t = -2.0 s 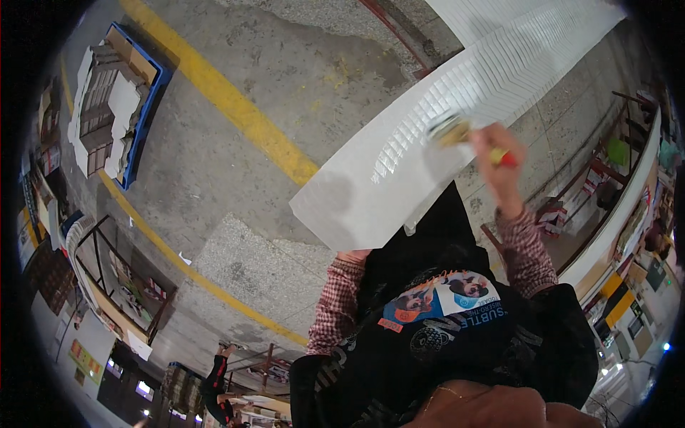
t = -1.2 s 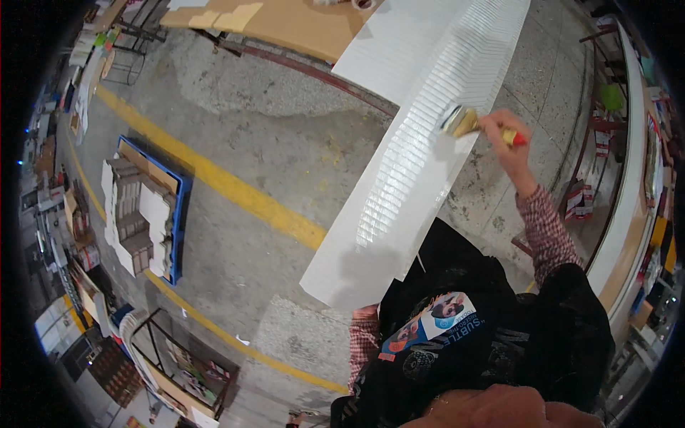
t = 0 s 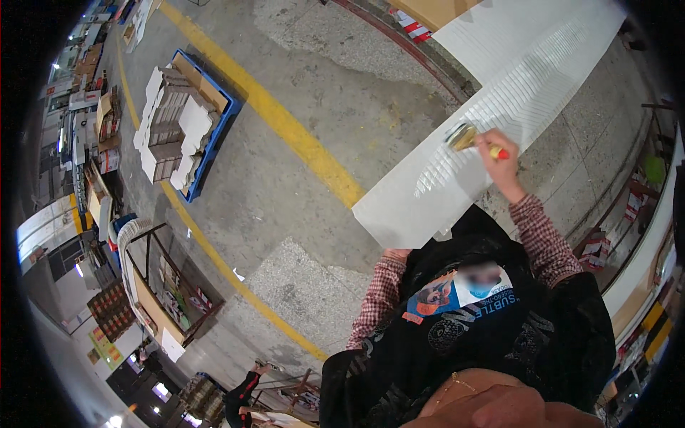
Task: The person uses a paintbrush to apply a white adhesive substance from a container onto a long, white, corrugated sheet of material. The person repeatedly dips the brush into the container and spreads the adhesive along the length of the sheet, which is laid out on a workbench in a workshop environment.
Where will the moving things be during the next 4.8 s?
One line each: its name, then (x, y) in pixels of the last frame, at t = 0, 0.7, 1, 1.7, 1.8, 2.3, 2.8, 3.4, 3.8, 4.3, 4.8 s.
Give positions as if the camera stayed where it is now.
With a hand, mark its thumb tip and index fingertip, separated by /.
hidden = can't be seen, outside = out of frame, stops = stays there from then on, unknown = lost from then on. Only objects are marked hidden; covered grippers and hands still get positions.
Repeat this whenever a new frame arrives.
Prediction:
paintbrush with red-tipped handle: (474, 140) (450, 178) (445, 197) (452, 198) (445, 207) (463, 161) outside outside outside outside (548, 51)
stack of long white corrugated sheets: (498, 112) (498, 119) hidden hidden hidden hidden hidden hidden (520, 88) (522, 91) (494, 114)
right hand: (479, 137)/(482, 145) (464, 170)/(465, 178) (457, 185)/(460, 194) (455, 191)/(460, 200) (455, 194)/(458, 204) (466, 155)/(472, 160) outside outside outside outside (581, 51)/(571, 51)

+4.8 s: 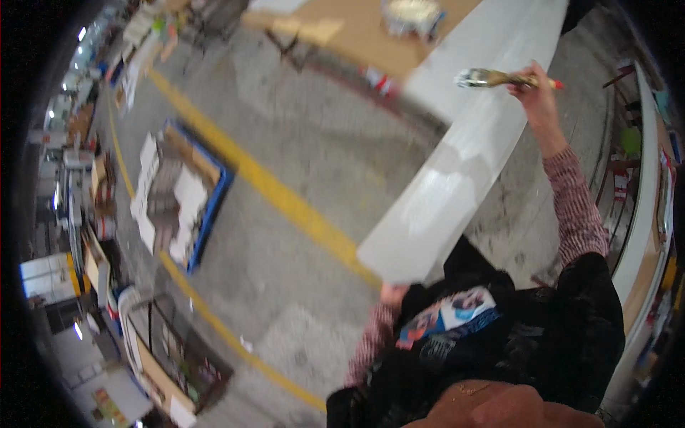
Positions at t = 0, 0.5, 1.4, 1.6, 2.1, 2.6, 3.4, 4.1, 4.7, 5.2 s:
paintbrush with red-tipped handle: (503, 79) (412, 262) (412, 275) (433, 231) (424, 259) (421, 231) (408, 258) (384, 293) (410, 260) (405, 284)
stack of long white corrugated sheets: (471, 150) (466, 164) (453, 181) (451, 182) (454, 181) (455, 178) (455, 180) (454, 181) (450, 186) (454, 187)
left hand: (389, 268)/(398, 255) (391, 254)/(411, 247) (393, 266)/(413, 259) (394, 263)/(415, 251) (391, 259)/(413, 248) (391, 264)/(408, 254) (393, 260)/(413, 253) (389, 266)/(403, 262) (400, 259)/(418, 254) (404, 266)/(421, 261)
right hand: (531, 69)/(523, 72) (413, 262)/(418, 262) (416, 271)/(420, 268) (435, 232)/(441, 233) (425, 259)/(430, 256) (425, 233)/(429, 231) (410, 264)/(413, 260) (391, 296)/(393, 288) (415, 266)/(418, 262) (408, 286)/(411, 282)

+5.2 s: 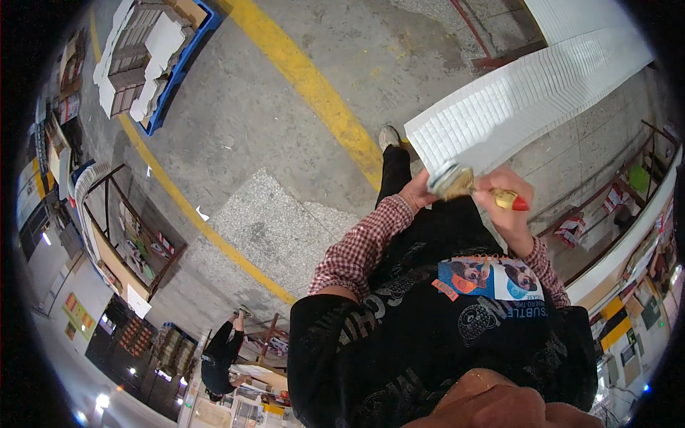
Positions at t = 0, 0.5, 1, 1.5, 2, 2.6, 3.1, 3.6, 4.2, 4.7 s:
paintbrush with red-tipped handle: (473, 187) (492, 173) (458, 195) (473, 186) (490, 164) (484, 143) (472, 176) (489, 142) (555, 115) (570, 162)
stack of long white corrugated sheets: (530, 98) (527, 99) (526, 98) (515, 98) (511, 99) (519, 96) (516, 99) (515, 95) (537, 82) (541, 60)
left hand: (437, 158)/(457, 158) (442, 154)/(460, 151) (440, 167)/(457, 161) (417, 161)/(439, 159) (425, 148)/(451, 145) (426, 145)/(452, 145) (423, 150)/(443, 153) (421, 147)/(441, 145) (417, 139)/(433, 137) (396, 124)/(412, 118)
right hand: (476, 192)/(483, 188) (492, 182)/(500, 175) (465, 213)/(468, 198) (491, 191)/(489, 186) (495, 165)/(501, 160) (484, 159)/(490, 148) (476, 190)/(482, 179) (488, 151)/(493, 144) (561, 115)/(557, 121) (578, 161)/(569, 161)

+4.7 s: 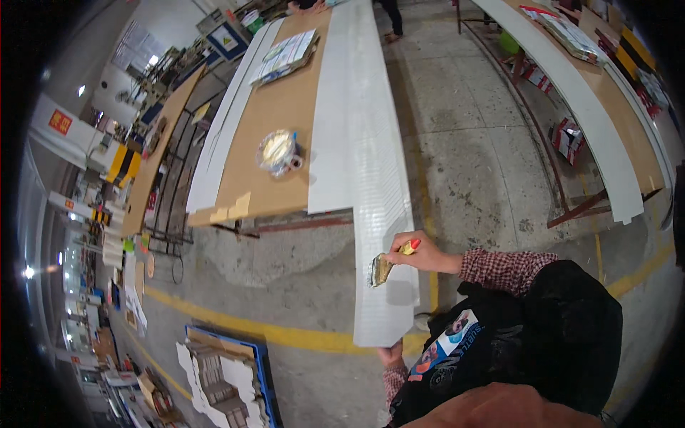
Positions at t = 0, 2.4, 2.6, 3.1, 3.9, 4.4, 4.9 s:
paintbrush with red-tipped handle: (391, 262) (589, 126) (601, 145) (590, 171) (624, 148) (633, 156) (633, 160)
stack of long white corrugated sheets: (380, 193) (393, 149) stops
plastic-wrapped glue pot with handle: (278, 152) (504, 23) (560, 49) (625, 127) (625, 131) (624, 121) (624, 121)
left hand: (371, 334)/(377, 321) (475, 40)/(475, 40) (525, 57)/(528, 60) (593, 125)/(594, 131) (600, 136)/(599, 140) (586, 121)/(584, 122) (565, 146)/(584, 145)
right hand: (389, 258)/(396, 258) (599, 134)/(596, 135) (611, 158)/(607, 157) (591, 183)/(589, 179) (629, 154)/(627, 157) (637, 153)/(635, 160) (637, 156)/(635, 165)

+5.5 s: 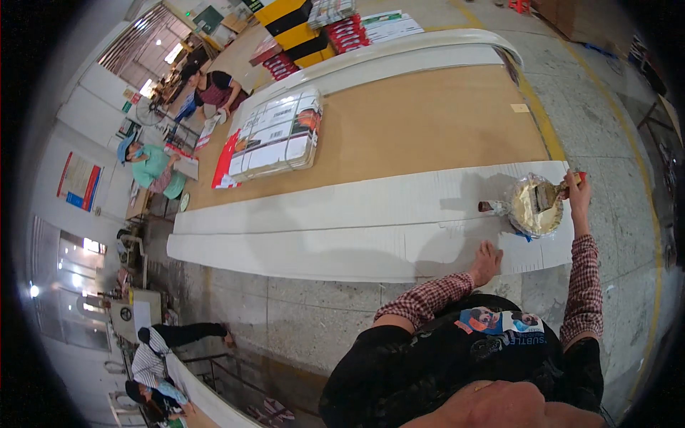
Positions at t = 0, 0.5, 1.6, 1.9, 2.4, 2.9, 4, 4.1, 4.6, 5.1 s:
paintbrush with red-tipped handle: (559, 189) (565, 190) (598, 272) (556, 326) (534, 313) (527, 310) (536, 307) (536, 309) (542, 306) (557, 303)
left hand: (494, 264)/(501, 248) (495, 261)/(503, 244) (501, 284)/(508, 267) (496, 282)/(505, 267) (493, 273)/(502, 262) stops
right hand: (570, 171)/(568, 179) (568, 173)/(572, 183) (620, 297)/(610, 286) (570, 334)/(560, 333) (543, 315)/(536, 318) (537, 310)/(530, 313) (545, 308)/(539, 311) (547, 309)/(541, 312) (552, 307)/(545, 310) (563, 304)/(556, 309)

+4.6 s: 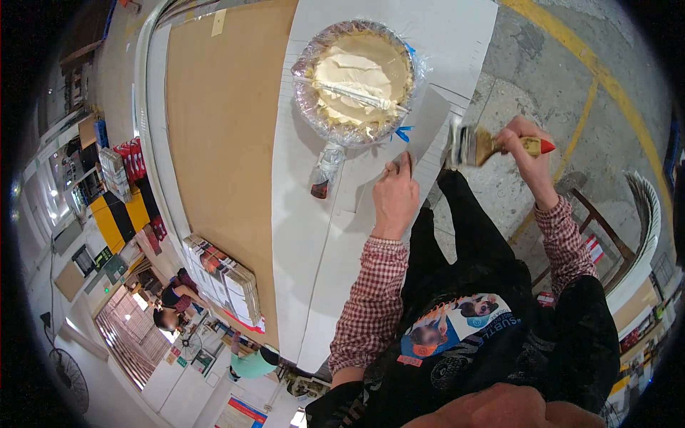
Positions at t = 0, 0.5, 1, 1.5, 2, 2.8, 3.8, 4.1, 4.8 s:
paintbrush with red-tipped handle: (496, 146) (510, 119) (517, 118) (489, 165) (488, 174) (508, 194) (466, 204) (470, 203) (458, 245)
left hand: (408, 177)/(402, 152) (407, 180)/(401, 153) (408, 180)/(401, 153) (410, 177)/(404, 152) (410, 174)/(405, 151) (411, 232)/(372, 211) (386, 241)/(372, 217) (386, 240)/(372, 217) (401, 233)/(374, 213)
right hand: (509, 132)/(506, 142) (520, 112)/(517, 125) (528, 108)/(523, 121) (502, 149)/(500, 159) (496, 169)/(494, 175) (522, 192)/(517, 198) (477, 202)/(475, 207) (477, 207)/(474, 208) (467, 248)/(465, 249)

